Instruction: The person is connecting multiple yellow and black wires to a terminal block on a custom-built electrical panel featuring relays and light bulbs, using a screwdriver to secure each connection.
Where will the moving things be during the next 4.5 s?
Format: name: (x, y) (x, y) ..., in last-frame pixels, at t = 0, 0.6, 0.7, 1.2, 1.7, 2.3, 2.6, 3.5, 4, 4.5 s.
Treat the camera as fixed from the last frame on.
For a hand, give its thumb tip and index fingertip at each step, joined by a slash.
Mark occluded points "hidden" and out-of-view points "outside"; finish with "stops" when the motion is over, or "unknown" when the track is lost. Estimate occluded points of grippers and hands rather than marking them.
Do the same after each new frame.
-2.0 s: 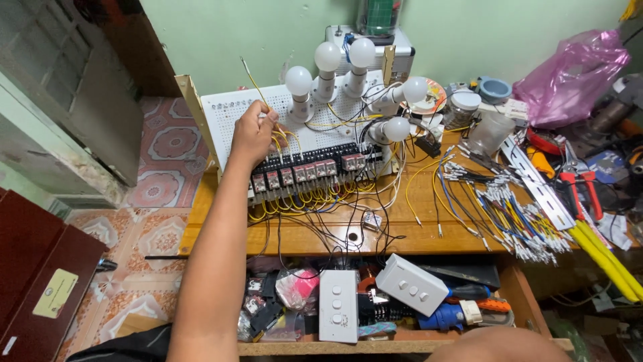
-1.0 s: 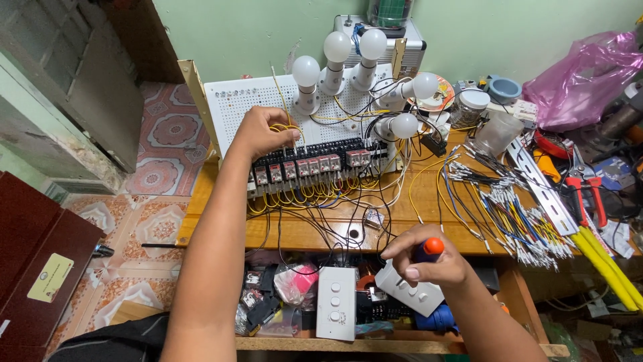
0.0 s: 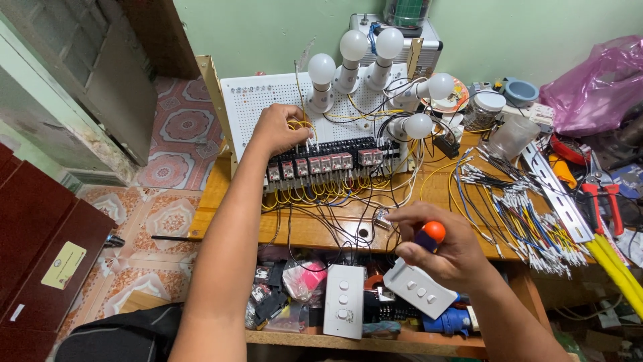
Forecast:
orange and blue screwdriver: (425, 239) (348, 170) (340, 170) (321, 170) (311, 168) (316, 174) (319, 174) (363, 176) (366, 182) (362, 189)
right hand: (398, 250)/(389, 219) (344, 179)/(351, 175) (337, 178)/(343, 173) (325, 183)/(314, 177) (307, 189)/(306, 177) (318, 190)/(312, 182) (315, 186)/(308, 181) (373, 183)/(372, 184) (375, 188)/(376, 192) (371, 199)/(370, 204)

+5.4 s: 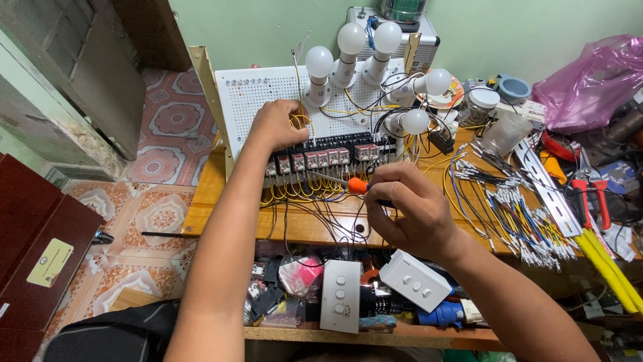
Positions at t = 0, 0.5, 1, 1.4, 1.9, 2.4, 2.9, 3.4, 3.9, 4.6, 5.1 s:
orange and blue screwdriver: (359, 186) (356, 189) (355, 189) (356, 188) (355, 190) (347, 160) (328, 157) (314, 157) stops
right hand: (367, 197)/(366, 202) (365, 201)/(364, 205) (364, 201)/(361, 204) (365, 202)/(362, 204) (364, 203)/(362, 205) (355, 169)/(352, 175) (329, 167)/(326, 170) (315, 170)/(295, 161) (312, 166)/(299, 159) (315, 169)/(299, 163) (306, 175)/(305, 171)

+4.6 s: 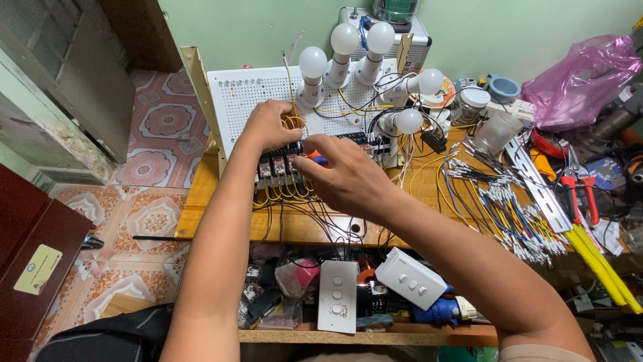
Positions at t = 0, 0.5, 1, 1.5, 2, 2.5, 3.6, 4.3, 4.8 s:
orange and blue screwdriver: (315, 157) (313, 160) (312, 161) (314, 158) (318, 158) (317, 160) hidden hidden (517, 322)
yellow jumper wire with white ferrules: (292, 97) (292, 96) (294, 97) (297, 97) (297, 98) (297, 97) (290, 98) (284, 100) (273, 109)
left hand: (303, 133)/(301, 126) (303, 132)/(301, 125) (304, 133)/(300, 127) (306, 136)/(298, 132) (306, 135)/(297, 133) (304, 133)/(298, 133) (299, 134)/(299, 130) (293, 130)/(290, 130) (270, 90)/(271, 93)
right hand: (313, 169)/(297, 164) (304, 175)/(303, 171) (309, 177)/(296, 168) (315, 178)/(303, 165) (318, 172)/(301, 150) (313, 171)/(313, 155) unknown

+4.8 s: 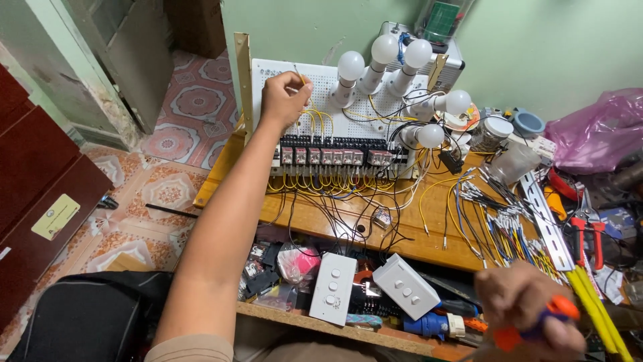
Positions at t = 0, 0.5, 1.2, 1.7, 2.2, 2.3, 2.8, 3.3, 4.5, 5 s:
orange and blue screwdriver: (514, 336) (460, 272) (456, 268) (451, 267) (447, 266) (447, 266) (444, 268) (443, 269) (439, 271) (432, 270)
left hand: (310, 84)/(310, 88) (282, 108)/(282, 105) (302, 103)/(301, 108) (298, 107)/(300, 111) (293, 100)/(296, 108) (295, 101)/(297, 109) (291, 99)/(295, 105) (294, 104)/(296, 109) (291, 119)/(290, 118) (290, 123)/(290, 119)
right hand: (548, 321)/(522, 328) (474, 247)/(461, 259) (466, 241)/(456, 254) (462, 237)/(453, 253) (458, 236)/(449, 252) (458, 237)/(449, 252) (454, 238)/(444, 253) (451, 239)/(442, 252) (444, 243)/(437, 255) (442, 237)/(429, 249)

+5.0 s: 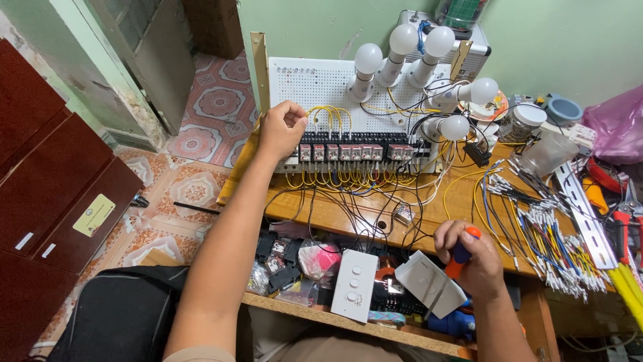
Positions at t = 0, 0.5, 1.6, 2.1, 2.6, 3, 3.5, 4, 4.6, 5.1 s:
orange and blue screwdriver: (454, 267) (378, 184) (318, 169) (298, 160) (306, 158) (307, 158) (327, 136) (335, 141) (337, 143) (335, 148)
right hand: (464, 234)/(450, 246) (373, 201)/(385, 187) (305, 170)/(308, 157) (293, 170)/(287, 160) (297, 168)/(284, 152) (306, 168)/(294, 159) (336, 143)/(327, 142) (344, 144)/(338, 146) (346, 146)/(339, 147) (344, 150)/(337, 152)

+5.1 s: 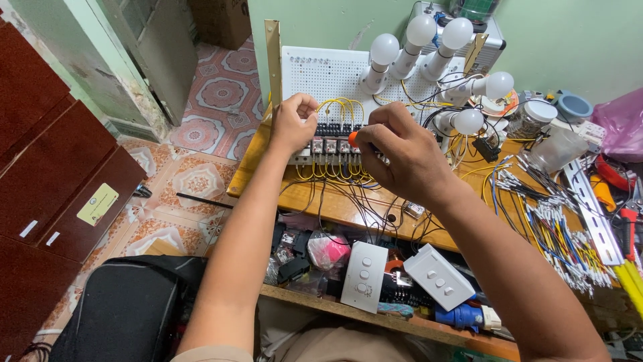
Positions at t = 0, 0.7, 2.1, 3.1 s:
orange and blue screwdriver: (356, 139) (349, 140) (332, 147) (344, 126)
right hand: (364, 141)/(358, 143) (356, 141)/(352, 141) (328, 154)/(325, 155) (334, 137)/(339, 139)

